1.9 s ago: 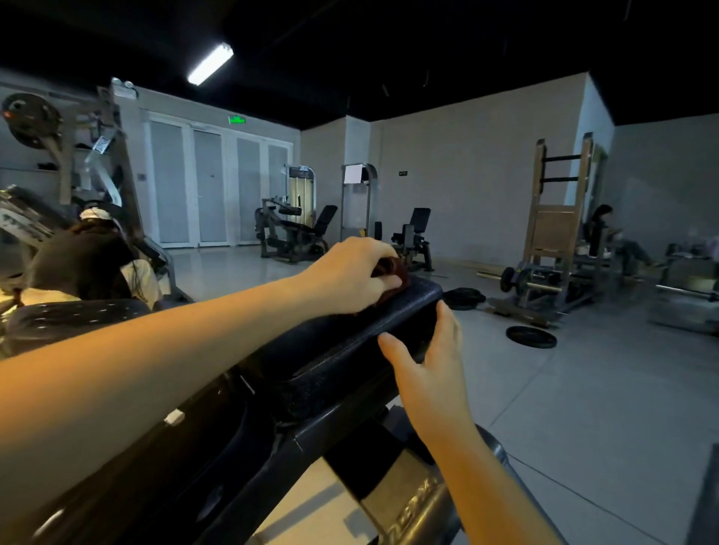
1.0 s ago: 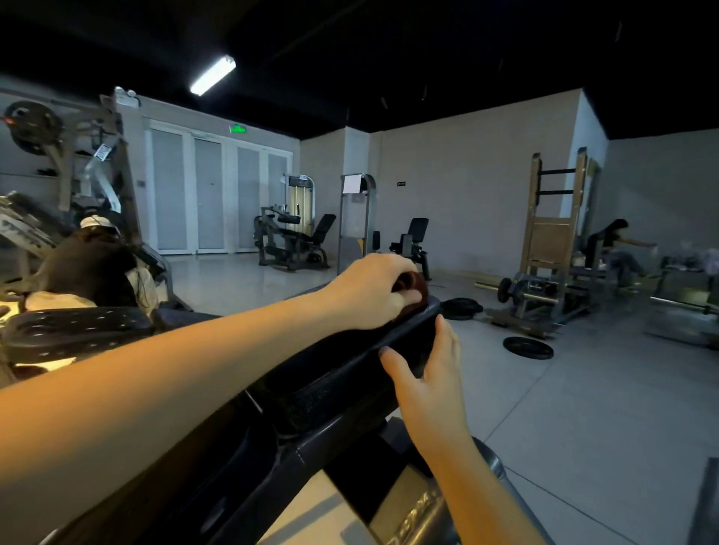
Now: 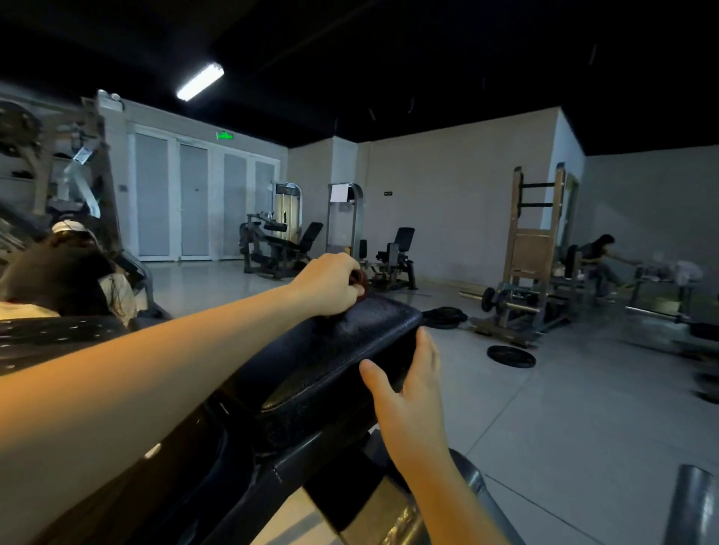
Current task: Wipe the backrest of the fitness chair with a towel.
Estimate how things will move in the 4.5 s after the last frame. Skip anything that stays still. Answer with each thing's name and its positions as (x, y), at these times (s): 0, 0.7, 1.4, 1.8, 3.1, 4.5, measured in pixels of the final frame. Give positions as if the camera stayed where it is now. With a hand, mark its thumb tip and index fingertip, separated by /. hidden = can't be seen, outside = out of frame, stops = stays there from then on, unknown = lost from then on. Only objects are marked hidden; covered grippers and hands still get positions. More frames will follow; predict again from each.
reddish-brown towel: (358, 279) (324, 282) (359, 310) (364, 306) (310, 296) (310, 313)
left hand: (366, 291)/(362, 290) (332, 292)/(326, 289) (366, 317)/(365, 312) (368, 314)/(367, 313) (328, 301)/(304, 301) (303, 309)/(313, 295)

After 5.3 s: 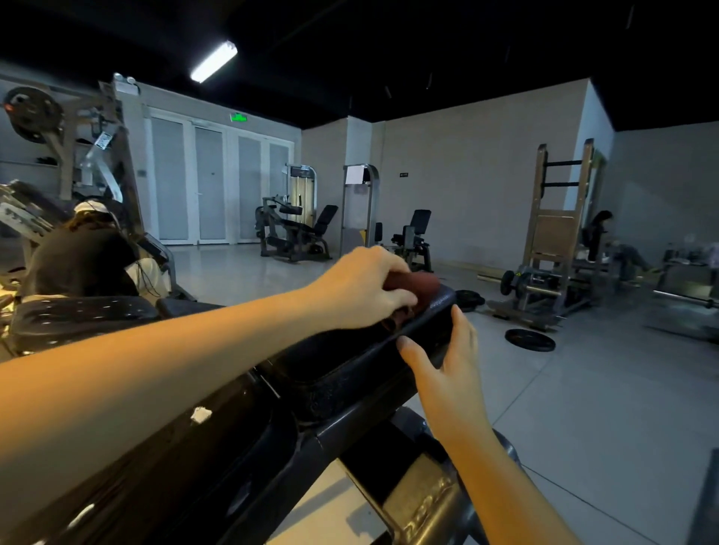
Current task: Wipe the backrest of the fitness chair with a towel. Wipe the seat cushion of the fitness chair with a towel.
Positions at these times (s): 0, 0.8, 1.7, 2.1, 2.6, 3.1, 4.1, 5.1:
reddish-brown towel: (413, 292) (429, 266) (425, 374) (367, 512) outside outside (265, 524) outside
left hand: (412, 296)/(405, 295) (430, 272)/(418, 272) (445, 346)/(448, 345) outside/(353, 501) outside outside outside outside
right hand: (399, 336)/(442, 296) (399, 337)/(447, 295) (474, 330)/(453, 321) (392, 468)/(383, 446) outside (250, 527)/(258, 522) (271, 469)/(274, 474) outside

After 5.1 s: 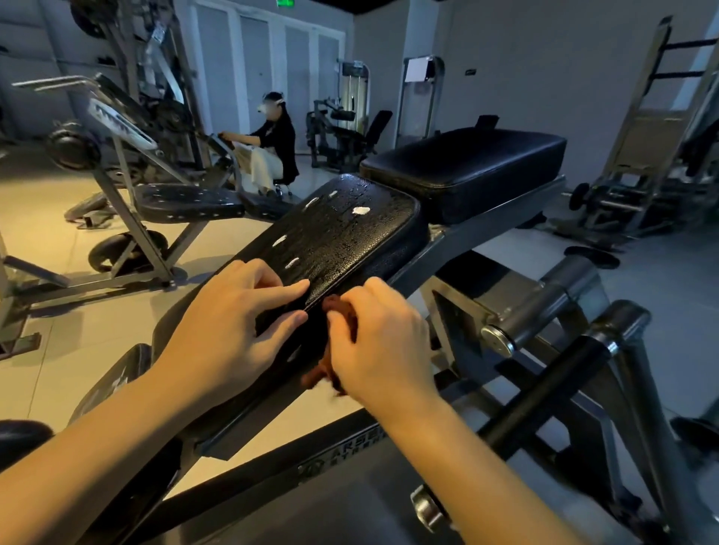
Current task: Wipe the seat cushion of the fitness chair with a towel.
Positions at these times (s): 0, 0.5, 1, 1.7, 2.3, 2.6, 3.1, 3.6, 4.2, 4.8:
reddish-brown towel: (331, 340) (345, 340) (391, 292) (331, 341) (398, 286) (323, 345) (371, 305) (398, 280) (349, 325) (317, 370)
left hand: (306, 312)/(312, 280) (297, 317)/(311, 277) (297, 311)/(310, 275) (291, 318)/(307, 279) (293, 316)/(305, 282) (289, 319)/(303, 286) (290, 318)/(304, 285) (289, 312)/(304, 281) (287, 323)/(303, 286) (285, 325)/(306, 287)
right hand: (330, 310)/(336, 312) (348, 305)/(352, 306) (388, 258)/(393, 265) (336, 304)/(341, 309) (403, 248)/(406, 250) (328, 309)/(333, 310) (380, 265)/(380, 270) (406, 243)/(408, 247) (357, 283)/(358, 286) (312, 328)/(313, 329)

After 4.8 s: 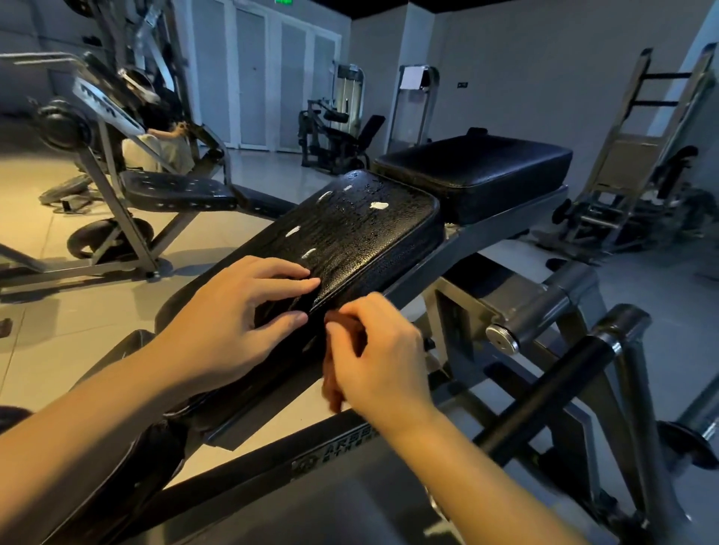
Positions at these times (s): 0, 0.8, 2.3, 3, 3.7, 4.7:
reddish-brown towel: (336, 360) (309, 383) (303, 391) (324, 363) (313, 364) (286, 407)
left hand: (309, 312)/(326, 277) (295, 321)/(306, 288) (288, 323)/(301, 292) (285, 326)/(299, 292) (283, 328)/(298, 297) (271, 337)/(296, 298)
right hand: (331, 318)/(333, 319) (315, 338)/(317, 334) (311, 340)/(309, 344) (337, 311)/(336, 311) (323, 325)/(325, 317) (293, 351)/(292, 347)

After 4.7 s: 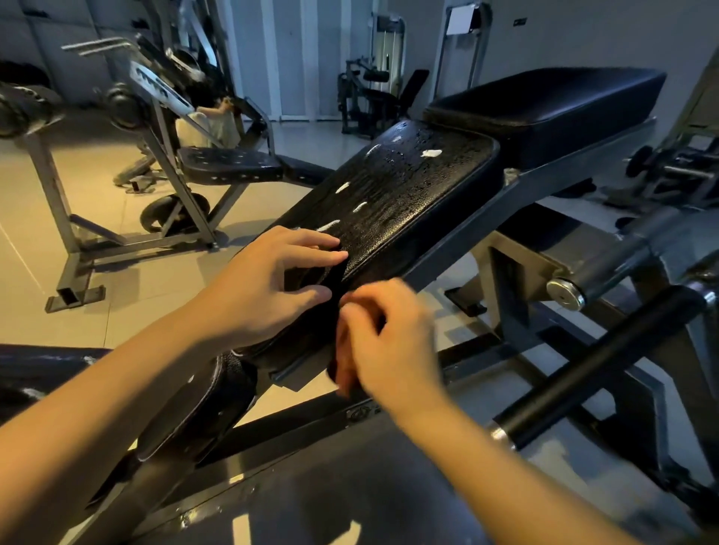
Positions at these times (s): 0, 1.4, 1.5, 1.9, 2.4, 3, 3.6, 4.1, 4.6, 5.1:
reddish-brown towel: (345, 352) (328, 374) (365, 326) (352, 337) (379, 309) (379, 306) (424, 261) (376, 288) (365, 313) (272, 397)
left hand: (329, 287)/(351, 250) (326, 290)/(353, 255) (324, 291)/(353, 253) (325, 289)/(352, 254) (325, 290)/(353, 253) (323, 290)/(351, 255) (326, 287)/(343, 252) (315, 296)/(322, 262) (279, 326)/(289, 281) (278, 328)/(285, 294)
right hand: (350, 301)/(348, 297) (324, 315)/(326, 316) (368, 274)/(368, 279) (350, 287)/(351, 291) (388, 256)/(389, 262) (385, 259)/(389, 263) (435, 217)/(447, 215) (390, 269)/(400, 253) (384, 288)/(385, 286) (287, 361)/(289, 359)

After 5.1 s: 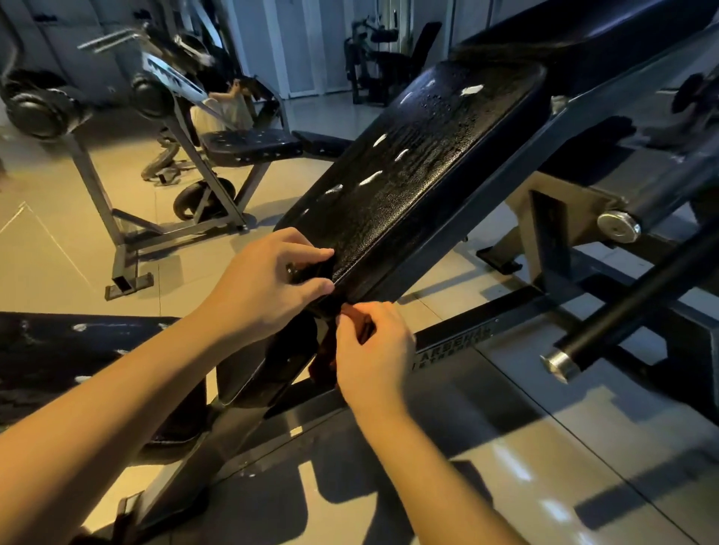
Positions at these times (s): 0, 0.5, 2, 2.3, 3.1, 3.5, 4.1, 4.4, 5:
reddish-brown towel: (335, 342) (375, 297) (342, 320) (348, 333) (358, 322) (467, 239) (340, 322) (446, 199) (429, 235)
left hand: (335, 277)/(337, 246) (337, 277)/(340, 244) (335, 275)/(340, 244) (334, 275)/(339, 243) (335, 274)/(339, 244) (334, 274)/(338, 244) (333, 261)/(337, 243) (339, 266)/(336, 243) (343, 266)/(336, 244)
right hand: (345, 308)/(346, 307) (391, 264)/(389, 262) (358, 283)/(364, 278) (359, 296)/(356, 289) (368, 284)/(366, 280) (491, 212)/(521, 199) (350, 289)/(360, 283) (471, 176)/(482, 173) (450, 219)/(460, 212)

